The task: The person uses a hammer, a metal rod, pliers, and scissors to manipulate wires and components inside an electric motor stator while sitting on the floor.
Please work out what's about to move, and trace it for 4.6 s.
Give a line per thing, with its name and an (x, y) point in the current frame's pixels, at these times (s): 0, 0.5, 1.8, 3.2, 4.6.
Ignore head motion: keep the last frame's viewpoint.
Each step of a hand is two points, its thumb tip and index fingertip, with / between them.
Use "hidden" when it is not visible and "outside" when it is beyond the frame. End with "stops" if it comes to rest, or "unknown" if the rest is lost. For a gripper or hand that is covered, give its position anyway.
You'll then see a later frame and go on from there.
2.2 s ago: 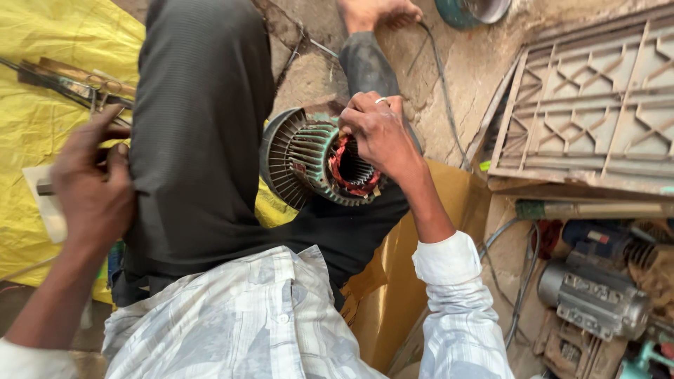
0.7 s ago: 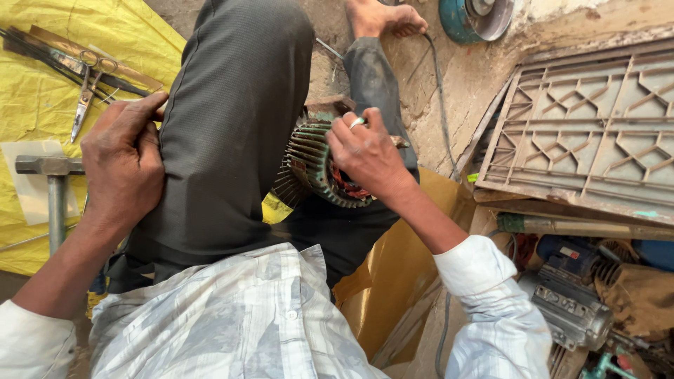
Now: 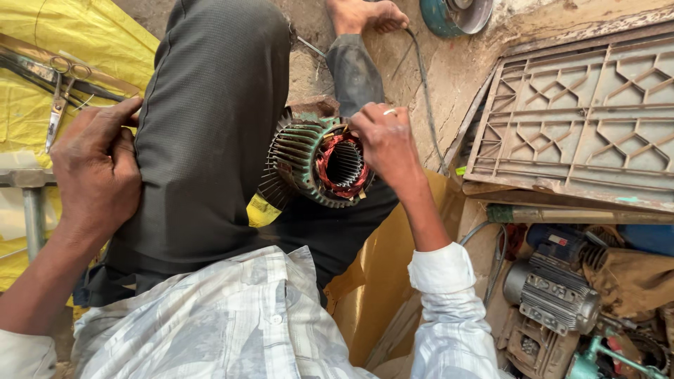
green motor stator with copper windings: (324, 160) (329, 157) (340, 150) (349, 153) (351, 154)
left hand: (119, 132)/(134, 101) (276, 104)/(303, 81) (294, 127)/(314, 109) (302, 161)/(317, 149) (307, 177)/(324, 168)
right hand: (355, 130)/(354, 125) (381, 150)/(382, 148) (379, 145)/(382, 142) (333, 187)/(341, 190) (330, 192)/(341, 195)

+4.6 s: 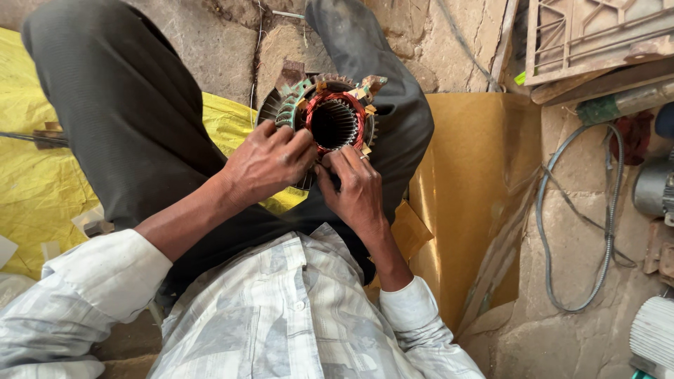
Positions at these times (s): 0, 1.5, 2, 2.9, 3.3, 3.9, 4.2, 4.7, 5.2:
green motor stator with copper windings: (329, 119) (337, 123) (339, 122) (339, 122) (338, 124) (329, 121) (322, 125) (319, 122) (323, 105)
left hand: (294, 160)/(308, 145) (300, 134)/(300, 129) (301, 134)/(300, 129) (301, 136)/(302, 129) (303, 131)/(302, 127) (316, 49)/(301, 46) (284, 125)/(276, 95) (52, 217)/(40, 210) (80, 191)/(74, 189)
right hand: (320, 167)/(330, 166) (372, 149)/(375, 143) (377, 136)/(383, 136) (362, 157)/(365, 153) (358, 169)/(362, 173) (387, 115)/(382, 95) (372, 92)/(361, 84) (343, 81)/(333, 78) (344, 60)/(338, 67)

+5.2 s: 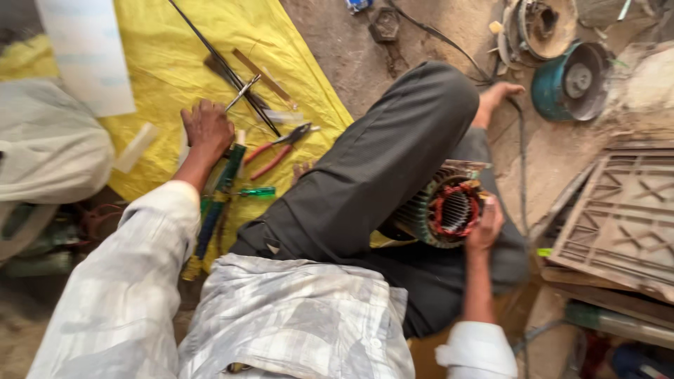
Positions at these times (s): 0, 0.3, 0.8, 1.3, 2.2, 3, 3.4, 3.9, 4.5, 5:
green motor stator with copper windings: (442, 208) (438, 200) (434, 204) (432, 224) (431, 224) (432, 230) (426, 228) (425, 226) (421, 227) (419, 225)
metal scissors: (242, 93) (177, 147) hidden hidden (253, 127) (401, 191) (421, 245) (435, 258) (433, 256) (430, 251)
left hand: (222, 118)/(217, 113) (178, 160)/(176, 166) (220, 175)/(194, 155) (178, 193)/(158, 182) (204, 134)/(203, 118) (357, 178)/(359, 189) (384, 266)/(383, 255) (381, 285)/(388, 271) (385, 292)/(409, 230) (399, 280)/(408, 228)
right hand: (487, 198)/(473, 195) (477, 177)/(476, 172) (462, 179)/(464, 169) (463, 196)/(464, 186) (460, 192)/(463, 187) (453, 210)/(460, 201) (442, 229)/(442, 214) (444, 223)/(444, 216) stops

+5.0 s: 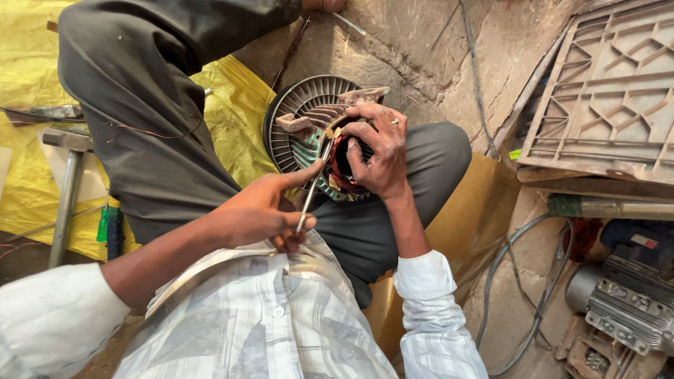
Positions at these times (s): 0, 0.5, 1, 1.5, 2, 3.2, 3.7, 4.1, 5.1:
green motor stator with copper windings: (339, 151) (342, 152) (342, 150) (344, 151) (352, 152) (364, 159) stops
metal scissors: (313, 184) (311, 186) (313, 179) (307, 187) (328, 67) (298, 190) (302, 185) (302, 182) (310, 185)
left hand: (315, 222)/(320, 161) (303, 230)/(319, 164) (305, 215)/(325, 155) (291, 226)/(315, 159) (313, 128)/(316, 39) (255, 198)/(314, 186) (258, 186)/(313, 183) (264, 178)/(312, 180) (287, 176)/(331, 187)
right hand: (353, 142)/(347, 133) (353, 141)/(348, 131) (354, 138)/(349, 127) (358, 138)/(353, 125) (386, 151)/(404, 138) (338, 220)/(349, 200) stops

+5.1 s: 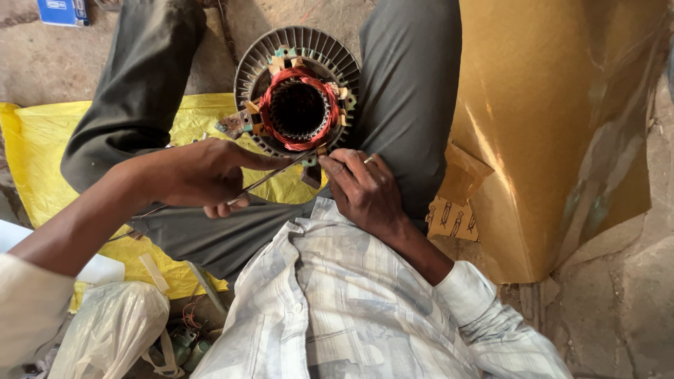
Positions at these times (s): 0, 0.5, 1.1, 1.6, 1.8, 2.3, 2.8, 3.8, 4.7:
green motor stator with copper windings: (297, 105) (297, 105) (297, 105) (297, 105) (297, 105) (279, 109) (259, 115) (256, 136) (252, 137)
metal scissors: (269, 176) (265, 188) (279, 187) (273, 192) (284, 190) (229, 188) (240, 185) (231, 187) (226, 181)
left hand: (235, 190)/(296, 157) (225, 233)/(277, 180) (259, 217)/(296, 166) (240, 222)/(291, 170) (242, 225)/(296, 177) (234, 239)/(220, 166) (242, 229)/(234, 163) (236, 236)/(224, 166) (231, 216)/(231, 145)
right hand: (329, 173)/(323, 158) (331, 167)/(328, 158) (329, 166)/(326, 150) (333, 163)/(332, 157) (334, 165)/(334, 158) (255, 157)/(236, 133) (261, 153)/(238, 142) (237, 111)/(224, 113) (245, 120)/(239, 118)

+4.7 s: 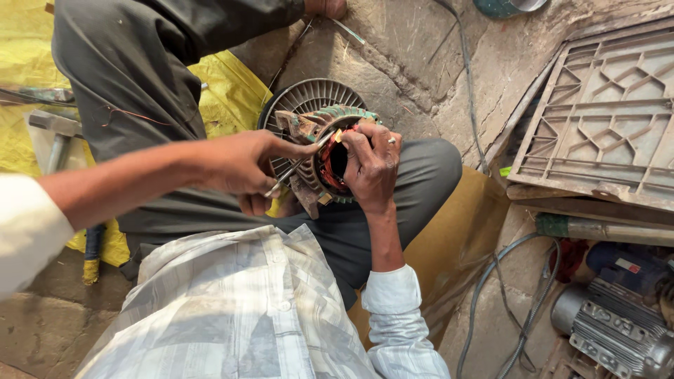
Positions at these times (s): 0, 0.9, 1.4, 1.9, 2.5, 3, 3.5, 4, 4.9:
green motor stator with copper windings: (339, 155) (341, 155) (345, 154) (329, 150) (370, 150) (377, 163) stops
metal scissors: (298, 163) (302, 162) (297, 166) (277, 155) (302, 141) (313, 201) (328, 187) (324, 167) (321, 176)
left hand: (282, 194)/(321, 144) (287, 188)/(323, 137) (270, 190)/(311, 143) (269, 185)/(322, 112) (315, 156)/(302, 91) (252, 223)/(318, 185) (293, 195)/(350, 185) (297, 143)/(333, 171) (283, 158)/(333, 177)
right hand: (344, 140)/(345, 136) (329, 116)/(329, 112) (385, 97)/(389, 59) (382, 126)/(388, 107) (420, 118)/(426, 96) (364, 199)/(374, 193) (351, 216)/(361, 195) (348, 209)/(360, 203) (356, 210)/(363, 211)

